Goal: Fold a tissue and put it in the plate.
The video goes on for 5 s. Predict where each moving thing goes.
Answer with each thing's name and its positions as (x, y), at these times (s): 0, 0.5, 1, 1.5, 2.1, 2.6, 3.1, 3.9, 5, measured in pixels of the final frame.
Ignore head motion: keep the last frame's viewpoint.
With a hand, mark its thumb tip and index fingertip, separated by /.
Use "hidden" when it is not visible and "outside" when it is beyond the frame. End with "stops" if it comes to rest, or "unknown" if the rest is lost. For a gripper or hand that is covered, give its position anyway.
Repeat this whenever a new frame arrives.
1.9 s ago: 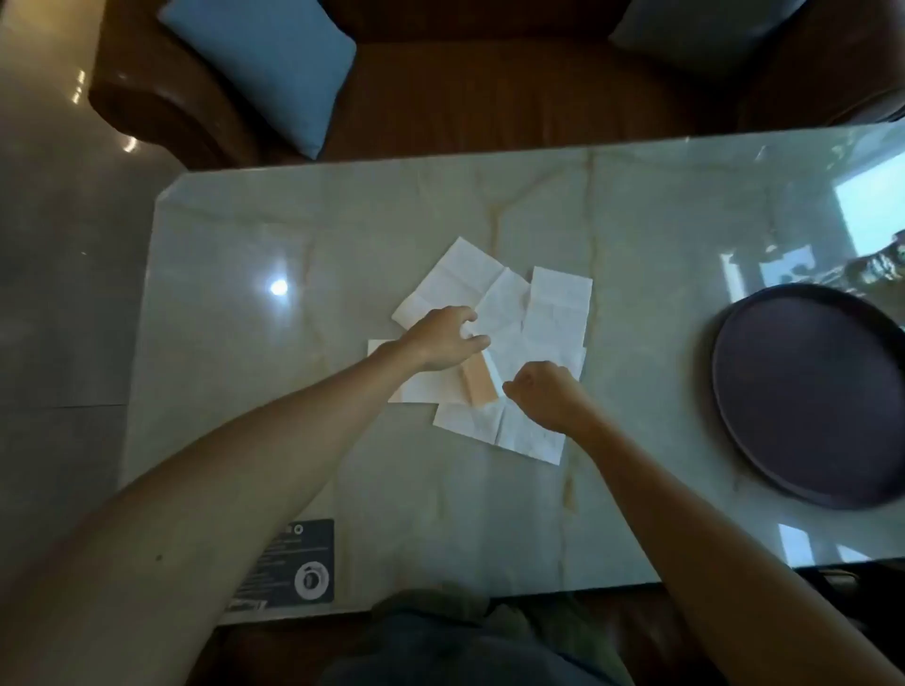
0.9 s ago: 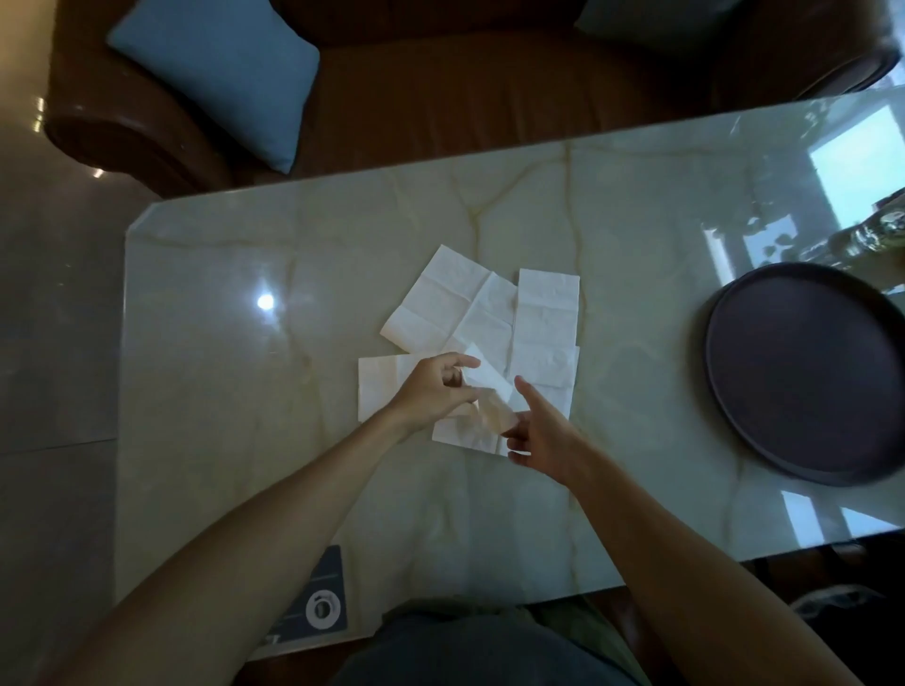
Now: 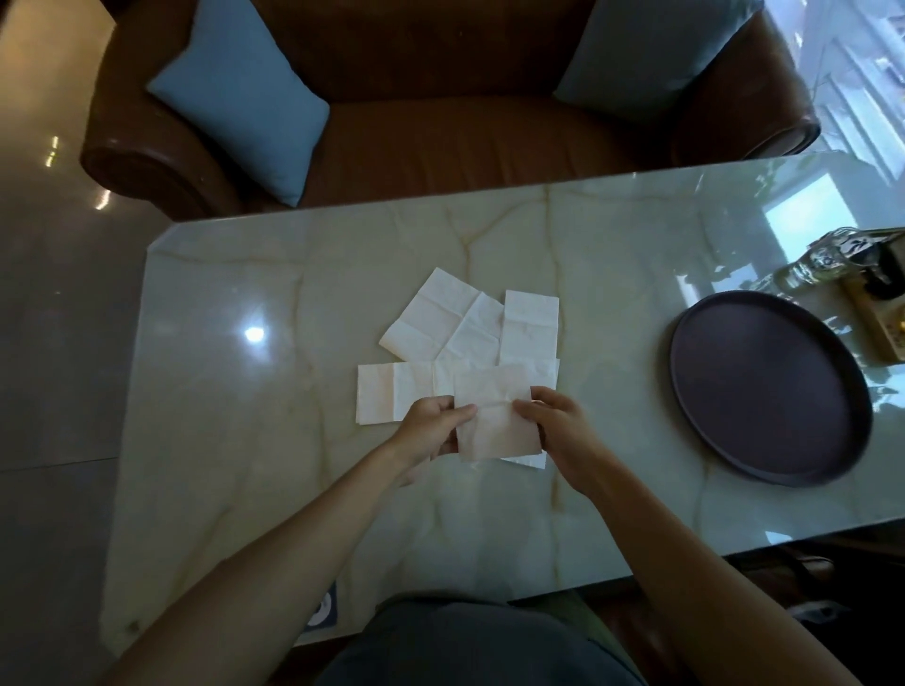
white paper tissue: (498, 412) (534, 410) (551, 407) (551, 406) (523, 375) (539, 403) (537, 413) (519, 391) (501, 354)
left hand: (476, 409)/(480, 413) (497, 398)/(516, 387) (510, 395)/(541, 383) (539, 379)/(539, 393) (497, 361)/(510, 366) (514, 384)/(501, 362) (523, 398)/(523, 399) (507, 391)/(506, 402) (481, 360)/(491, 358)
right hand: (517, 407)/(509, 404) (564, 396)/(551, 395) (560, 386)/(554, 384) (551, 379)/(547, 383) (563, 379)/(549, 365) (552, 377)/(554, 378) (544, 383)/(541, 386) (519, 388)/(523, 393) (520, 362)/(514, 375)

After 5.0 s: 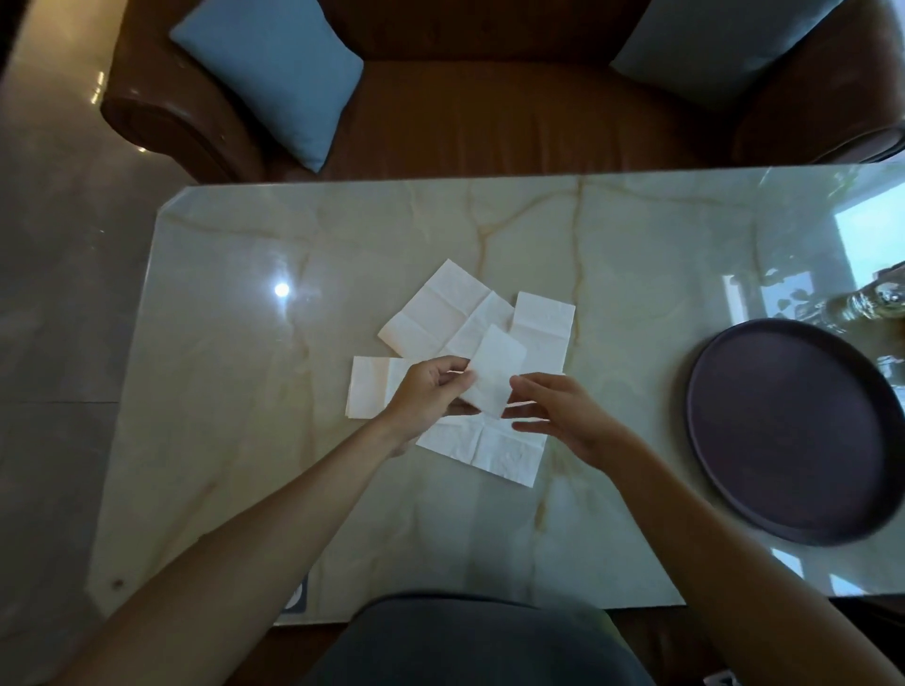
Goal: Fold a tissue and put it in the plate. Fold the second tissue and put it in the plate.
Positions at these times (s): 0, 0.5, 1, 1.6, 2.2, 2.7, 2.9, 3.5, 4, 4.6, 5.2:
white paper tissue: (493, 371) (634, 409) (770, 423) (779, 441) stops
white paper tissue: (540, 341) (540, 341) (540, 341) (540, 341) (540, 341) (540, 341) (540, 341) (537, 348) (561, 339) (565, 357) (554, 352)
left hand: (471, 374)/(483, 373) (620, 398)/(620, 404) (750, 413)/(750, 420) (762, 433)/(756, 421) (652, 388)/(649, 383) (526, 353)/(500, 345) (528, 341)/(501, 332) (540, 339)/(509, 317) (550, 327)/(551, 315) (555, 341)/(557, 338) (527, 321)/(531, 332)
right hand: (512, 381)/(506, 392) (644, 426)/(640, 426) (794, 447)/(783, 449) (802, 461)/(795, 461) (692, 394)/(699, 398) (558, 363)/(574, 357) (557, 350)/(570, 349) (558, 342)/(561, 348) (581, 336)/(577, 311) (581, 341)/(577, 348) (606, 355)/(593, 343)

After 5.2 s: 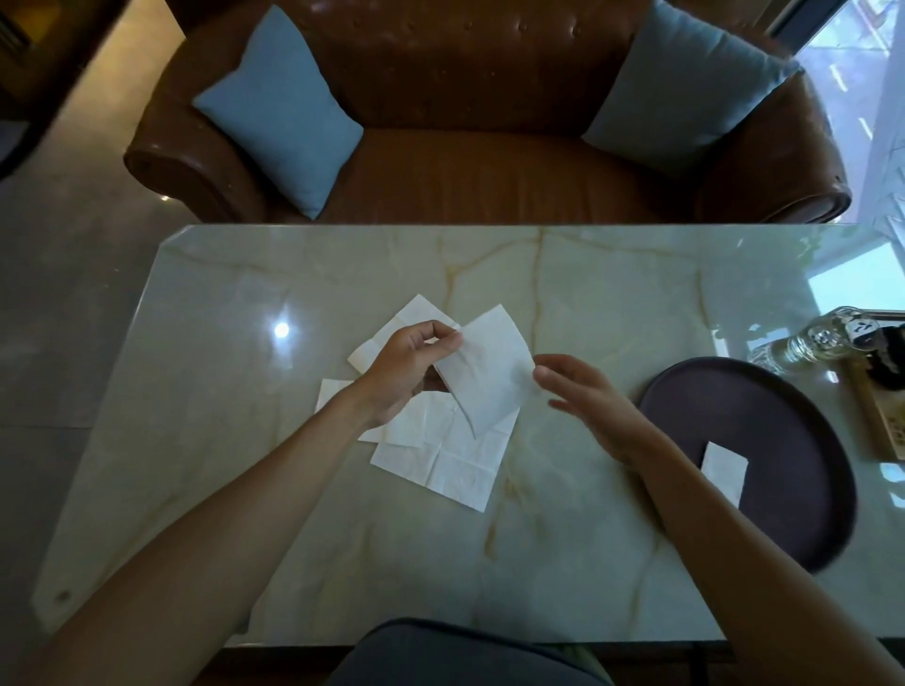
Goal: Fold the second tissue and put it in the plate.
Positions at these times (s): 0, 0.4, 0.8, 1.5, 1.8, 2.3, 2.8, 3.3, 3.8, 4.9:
white paper tissue: (485, 368) (488, 406) (487, 395) (506, 395) (506, 385) (500, 380) (577, 402) (696, 456) (733, 477) (723, 479)
left hand: (461, 339)/(463, 348) (482, 382)/(483, 379) (475, 355)/(496, 378) (503, 365)/(500, 360) (511, 359)/(510, 364) (483, 351)/(491, 356) (561, 400)/(556, 394) (673, 431)/(675, 432) (719, 450)/(725, 439) (706, 442)/(698, 432)
right hand: (531, 372)/(528, 365) (517, 398)/(523, 403) (522, 372)/(506, 384) (520, 385)/(526, 400) (515, 367)/(518, 381) (560, 382)/(556, 388) (601, 407)/(589, 407) (717, 480)/(721, 484) (739, 510)/(735, 511) (762, 499)/(762, 524)

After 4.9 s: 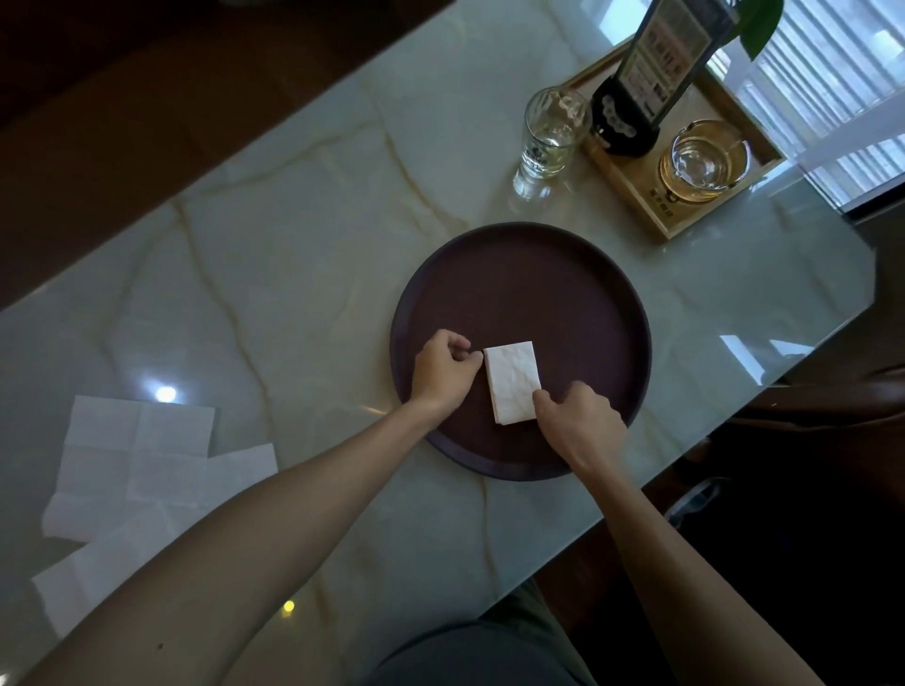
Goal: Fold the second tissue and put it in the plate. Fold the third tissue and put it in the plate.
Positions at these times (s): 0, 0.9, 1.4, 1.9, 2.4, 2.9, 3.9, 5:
white paper tissue: (110, 562) (110, 562) (110, 562) (132, 574) (7, 593) outside (60, 597) outside
left hand: (479, 355)/(468, 347) (152, 540)/(136, 524) (86, 598)/(25, 581) (95, 607)/(83, 604) outside outside outside outside
right hand: (546, 392)/(560, 414) (216, 493)/(228, 458) (113, 568)/(101, 520) (141, 538)/(139, 527) (18, 618)/(35, 577) outside (58, 572)/(56, 566) outside/(40, 591)

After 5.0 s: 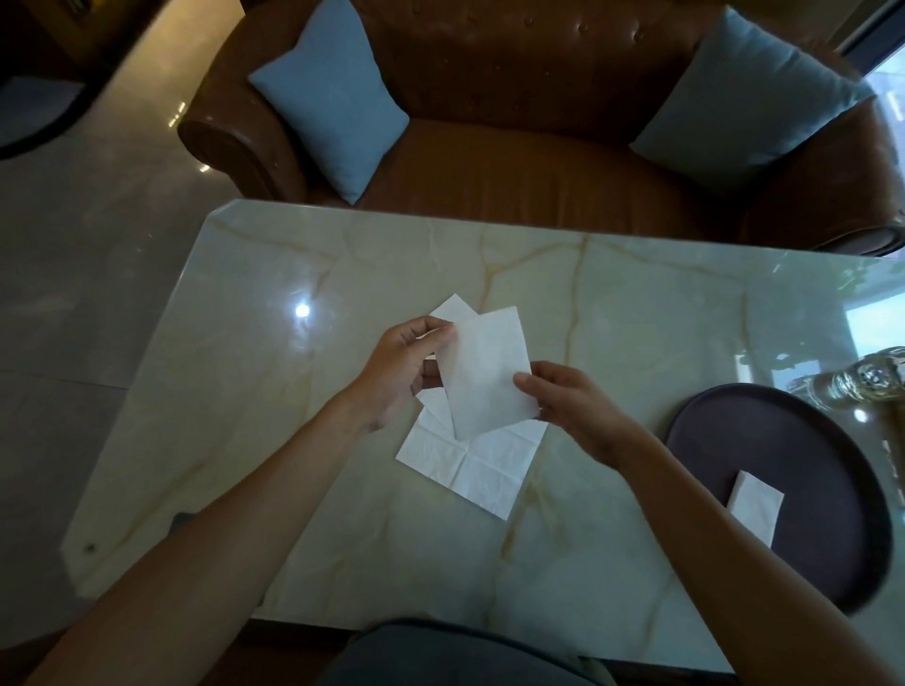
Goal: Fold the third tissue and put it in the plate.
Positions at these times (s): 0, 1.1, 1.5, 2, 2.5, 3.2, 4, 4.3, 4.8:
white paper tissue: (486, 372) (519, 387) (519, 398) (532, 402) (684, 451) (771, 514) (757, 510) (762, 498) (762, 498)
left hand: (453, 333)/(459, 341) (495, 376)/(513, 373) (510, 372)/(507, 378) (521, 376)/(525, 382) (666, 442)/(660, 427) (765, 482)/(769, 482) (758, 480)/(756, 468) (742, 454)/(739, 448) (549, 380)/(545, 373)
right hand: (516, 378)/(506, 381) (539, 381)/(544, 380) (541, 383)/(542, 391) (595, 389)/(591, 400) (713, 473)/(715, 477) (779, 549)/(769, 555) (767, 544)/(760, 566) (786, 518)/(806, 542) (610, 402)/(617, 392)

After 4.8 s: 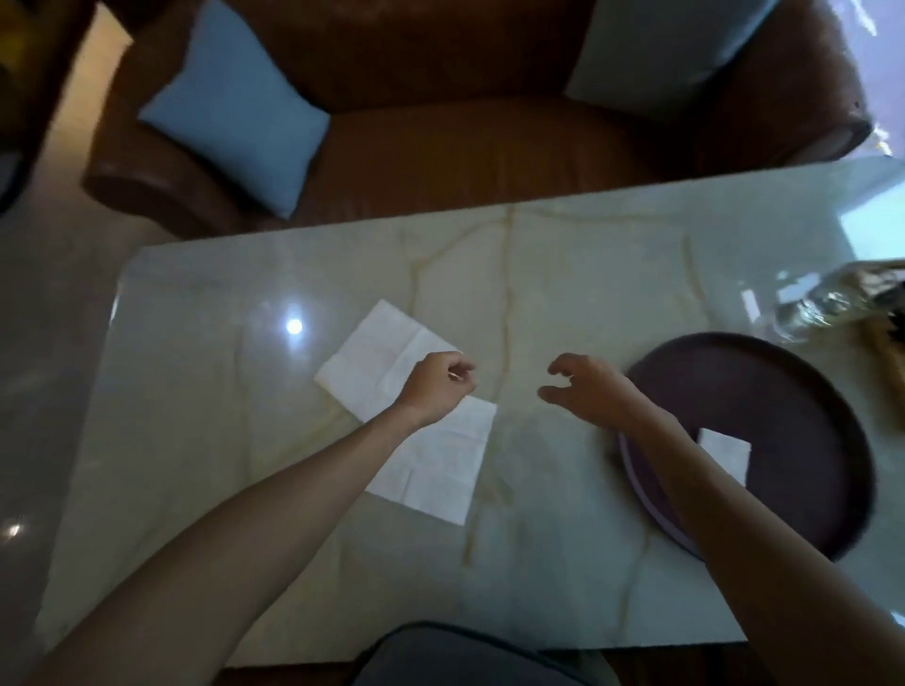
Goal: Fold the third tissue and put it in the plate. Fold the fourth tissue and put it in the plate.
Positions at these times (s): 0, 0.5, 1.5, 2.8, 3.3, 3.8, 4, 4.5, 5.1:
white paper tissue: (383, 364) (383, 364) (395, 369) (437, 387) (476, 423) (459, 392) (453, 391) (450, 411) (455, 419)
left hand: (475, 380)/(473, 371) (381, 421)/(354, 402) (368, 404)/(349, 382) (353, 363)/(353, 345) (404, 408)/(386, 362) (386, 399)/(390, 372) (379, 402)/(388, 369) (373, 423)/(385, 415) (443, 415)/(450, 412)
right hand: (540, 392)/(552, 377) (448, 418)/(469, 380) (412, 346)/(424, 343) (484, 357)/(502, 301) (529, 390)/(521, 354) (519, 394)/(518, 357) (515, 392)/(514, 377) (510, 376)/(504, 372) (507, 402)/(507, 354)

